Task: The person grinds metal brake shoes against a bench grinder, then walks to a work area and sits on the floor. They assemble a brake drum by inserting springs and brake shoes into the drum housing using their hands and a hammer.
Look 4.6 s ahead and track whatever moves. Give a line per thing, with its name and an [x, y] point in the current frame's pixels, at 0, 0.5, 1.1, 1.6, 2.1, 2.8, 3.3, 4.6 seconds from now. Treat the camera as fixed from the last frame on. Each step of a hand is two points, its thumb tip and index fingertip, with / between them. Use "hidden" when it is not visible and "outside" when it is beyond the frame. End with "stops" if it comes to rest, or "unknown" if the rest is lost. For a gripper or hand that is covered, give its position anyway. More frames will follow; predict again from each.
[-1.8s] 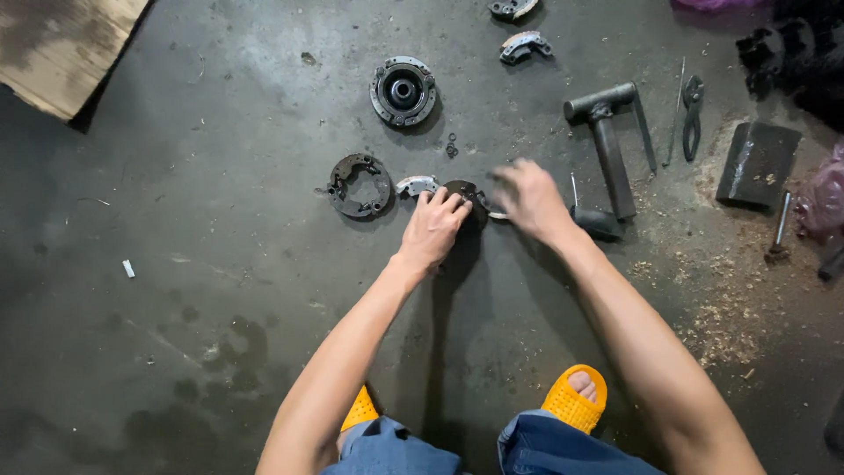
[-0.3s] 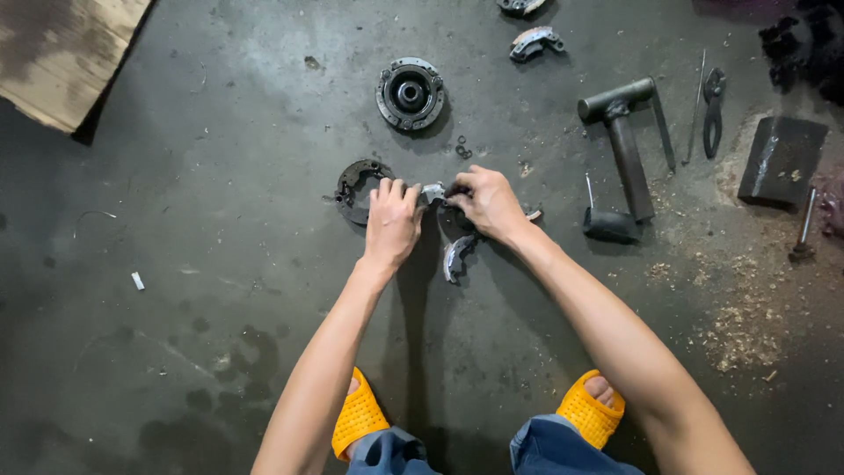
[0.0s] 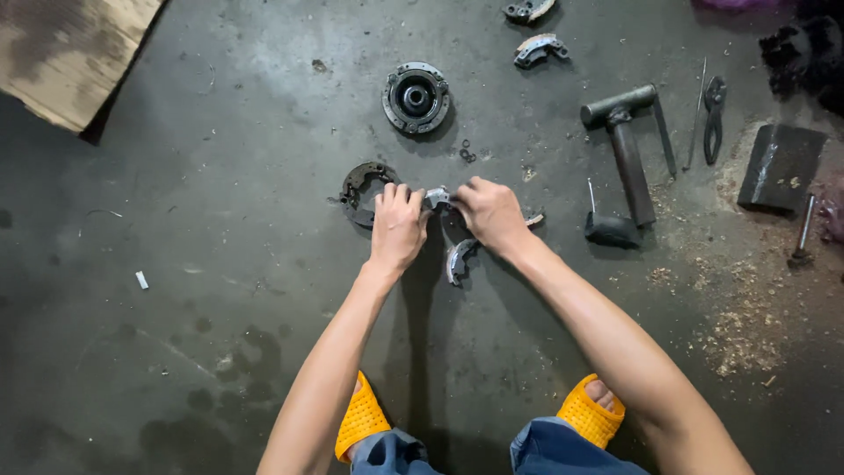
left hand: [429, 216]/[423, 194] [454, 204]/[451, 201] [446, 209]/[447, 197] [452, 206]/[449, 201] [476, 228]/[477, 213] [468, 225]/[476, 216] [467, 224]/[479, 214] [458, 153]/[466, 149]
right hand: [457, 204]/[462, 201] [474, 146]/[474, 139] [481, 140]/[482, 136] [509, 215]/[514, 211] [506, 214]/[510, 211] [479, 167]/[482, 156] [478, 151]/[489, 148] [491, 249]/[491, 235]

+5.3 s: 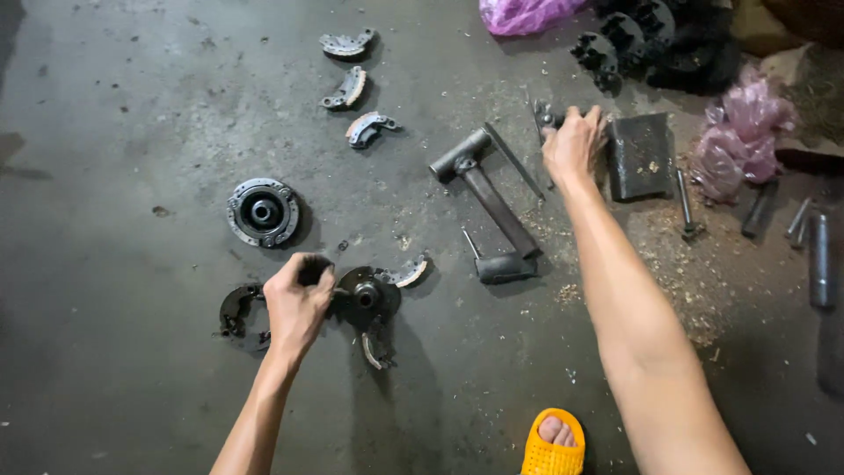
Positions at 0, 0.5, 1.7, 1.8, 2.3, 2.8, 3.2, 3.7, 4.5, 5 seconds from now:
metal pliers: [549, 121] [521, 187] [348, 311] [348, 311] [347, 314] [349, 313] [365, 306] [364, 297] [394, 296] [372, 310]
left hand: [331, 275]/[327, 269] [317, 287]/[312, 274] [325, 305]/[321, 303] [325, 306]/[321, 304] [326, 307]/[322, 306] [331, 309]/[327, 309] [338, 300]/[338, 297] [348, 308]/[350, 306] [326, 287]/[320, 288] [336, 282]/[330, 283]
right hand: [546, 130]/[565, 117] [493, 163]/[504, 166] [352, 320]/[380, 330] [352, 319]/[379, 328] [351, 321]/[376, 330] [360, 318]/[381, 334] [350, 313]/[361, 334] [354, 312]/[362, 316] [393, 304]/[399, 322] [383, 312]/[393, 336]

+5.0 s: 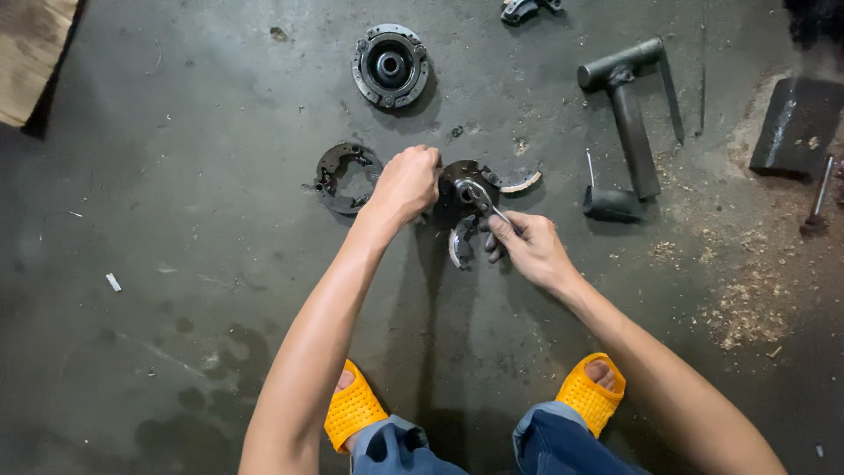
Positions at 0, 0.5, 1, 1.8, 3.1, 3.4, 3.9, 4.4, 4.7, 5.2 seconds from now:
metal pliers: [487, 207] [472, 202] [465, 191] [466, 187] [627, 109] [588, 167] [531, 170] [464, 178] [468, 187] [470, 187]
left hand: [437, 174]/[429, 174] [440, 192]/[435, 175] [440, 191]/[438, 176] [441, 192]/[439, 178] [454, 139]/[447, 128] [457, 121]/[460, 125] [466, 132]/[464, 115] [442, 165]/[436, 159] [451, 172]/[449, 170] [456, 179]/[453, 179]
right hand: [493, 214]/[492, 242] [478, 189]/[475, 205] [471, 178]/[476, 195] [474, 177]/[481, 193] [590, 125]/[584, 132] [570, 180]/[568, 197] [523, 181]/[523, 208] [470, 188]/[480, 223] [467, 200]/[486, 227] [475, 198]/[491, 229]

